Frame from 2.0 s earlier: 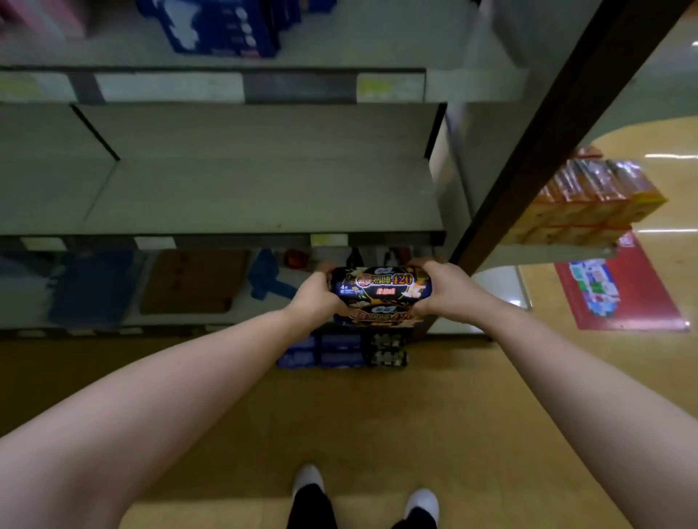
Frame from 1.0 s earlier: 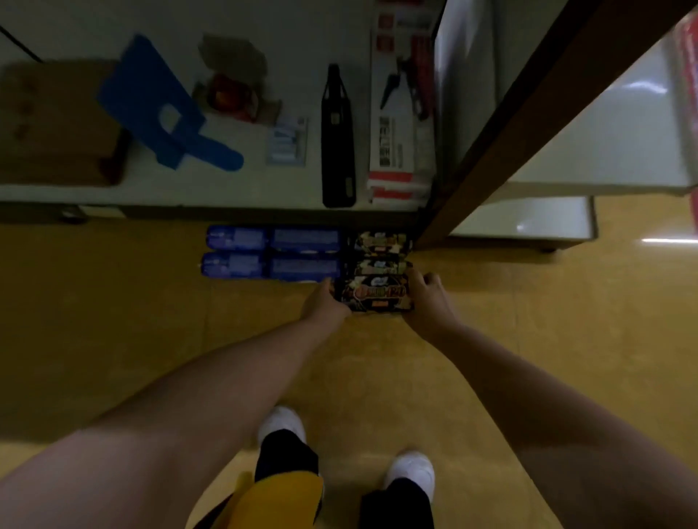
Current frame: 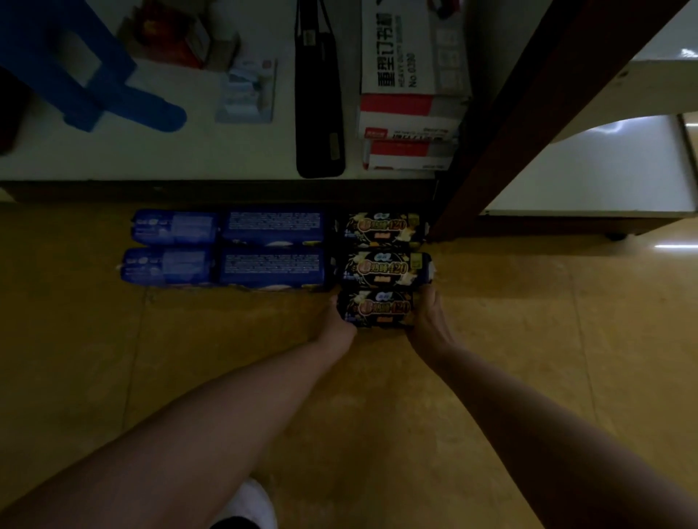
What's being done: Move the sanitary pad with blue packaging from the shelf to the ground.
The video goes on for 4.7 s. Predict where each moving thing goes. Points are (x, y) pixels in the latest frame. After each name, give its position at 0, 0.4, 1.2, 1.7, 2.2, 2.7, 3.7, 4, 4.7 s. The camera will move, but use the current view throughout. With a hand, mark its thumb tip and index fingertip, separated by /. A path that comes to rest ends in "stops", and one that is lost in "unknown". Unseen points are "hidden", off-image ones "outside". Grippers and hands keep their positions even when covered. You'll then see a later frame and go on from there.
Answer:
left hand: (356, 324)/(344, 294) (371, 317)/(357, 287) unknown
right hand: (403, 316)/(412, 286) (439, 308)/(447, 268) unknown

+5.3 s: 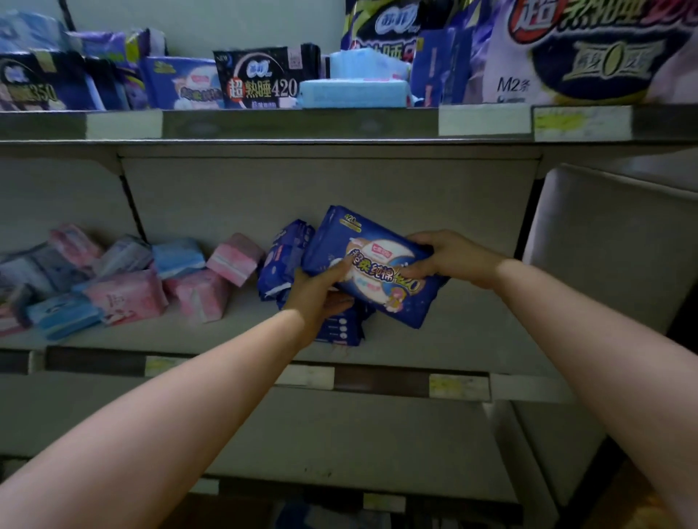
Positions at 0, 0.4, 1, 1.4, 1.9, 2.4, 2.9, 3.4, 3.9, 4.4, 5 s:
blue sanitary pad pack with moon and bear print: (374, 266) (322, 306) (314, 498) outside outside outside outside outside outside outside outside
left hand: (347, 264)/(334, 261) (273, 325)/(277, 325) outside/(246, 504) outside outside outside outside outside outside outside outside
right hand: (399, 276)/(392, 252) (360, 325)/(376, 287) outside/(371, 465) outside outside outside outside outside outside outside outside

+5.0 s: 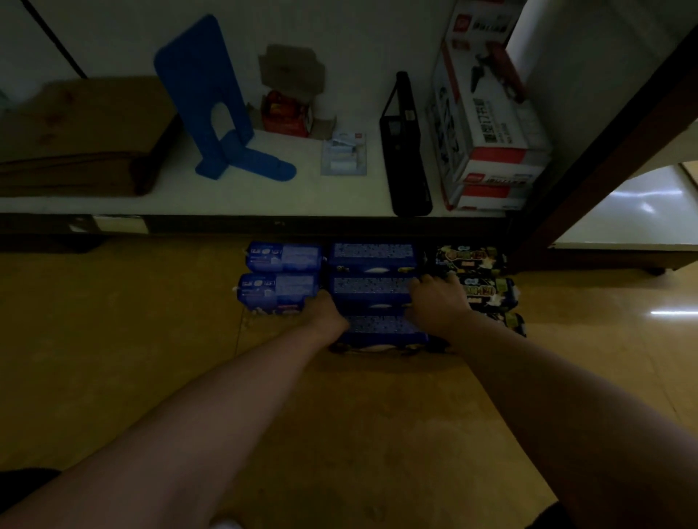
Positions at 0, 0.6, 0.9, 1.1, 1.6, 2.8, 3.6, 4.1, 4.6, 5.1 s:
left hand: (348, 317)/(331, 294) (360, 221)/(360, 210) (349, 125)/(360, 110) outside unknown
right hand: (402, 302)/(409, 276) (407, 176)/(398, 172) (463, 50)/(450, 31) outside unknown

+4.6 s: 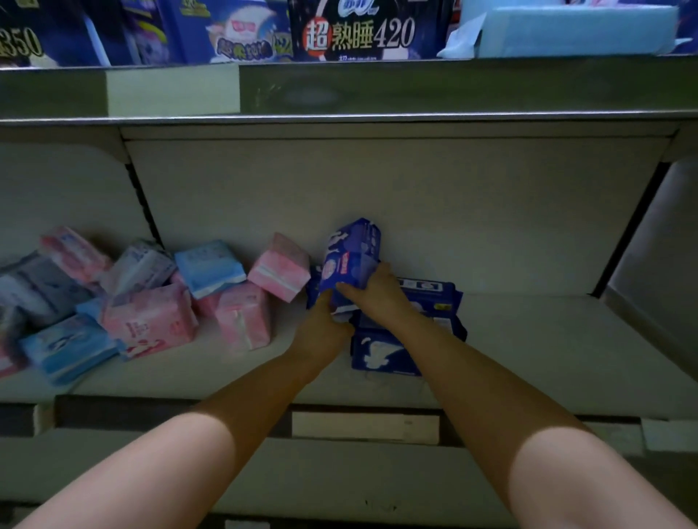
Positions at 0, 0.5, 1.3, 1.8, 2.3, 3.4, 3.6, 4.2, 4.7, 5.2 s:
blue sanitary pad pack with woman illustration: (349, 259) (392, 248) (612, 354) (665, 399) (572, 513) outside outside outside outside outside
left hand: (348, 322)/(350, 296) (376, 288)/(374, 273) (524, 296)/(530, 320) (555, 346)/(559, 360) (466, 486)/(452, 464) outside outside outside outside outside
right hand: (335, 284)/(371, 267) (404, 250)/(416, 248) (677, 316)/(655, 337) outside/(678, 398) (621, 442)/(608, 443) outside outside outside outside outside

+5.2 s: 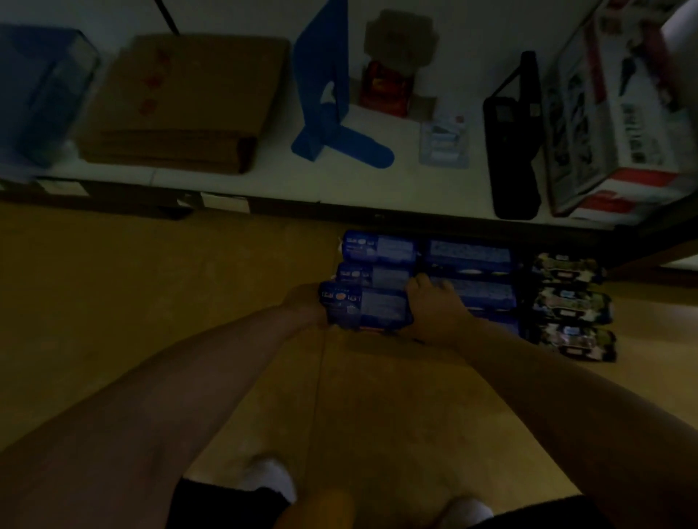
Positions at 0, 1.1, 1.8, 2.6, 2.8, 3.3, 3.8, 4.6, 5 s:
blue sanitary pad pack with woman illustration: (365, 307) (375, 319) (371, 314) stops
left hand: (336, 314)/(341, 308) (356, 310)/(353, 300) (383, 192)/(394, 183) unknown
right hand: (392, 329)/(405, 281) (386, 315)/(400, 284) (472, 153)/(469, 151) unknown

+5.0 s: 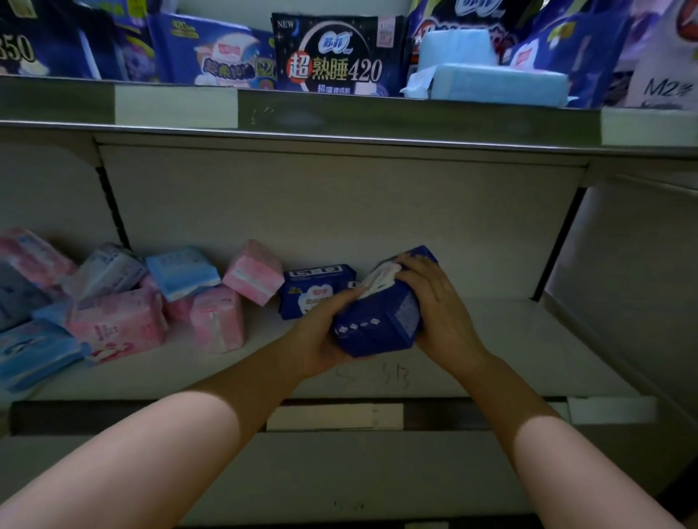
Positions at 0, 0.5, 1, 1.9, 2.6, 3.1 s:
blue sanitary pad pack with white cloud print: (382, 305) (401, 299) (422, 339) (167, 500) (229, 415) (255, 525)
left hand: (365, 292)/(376, 297) (421, 332)/(398, 298) (385, 383)/(346, 311) (80, 523)/(94, 508) (207, 515)/(247, 492) outside/(153, 442)
right hand: (391, 318)/(396, 267) (453, 328)/(432, 315) (458, 374)/(467, 308) (187, 496)/(197, 483) outside/(264, 408) outside/(287, 476)

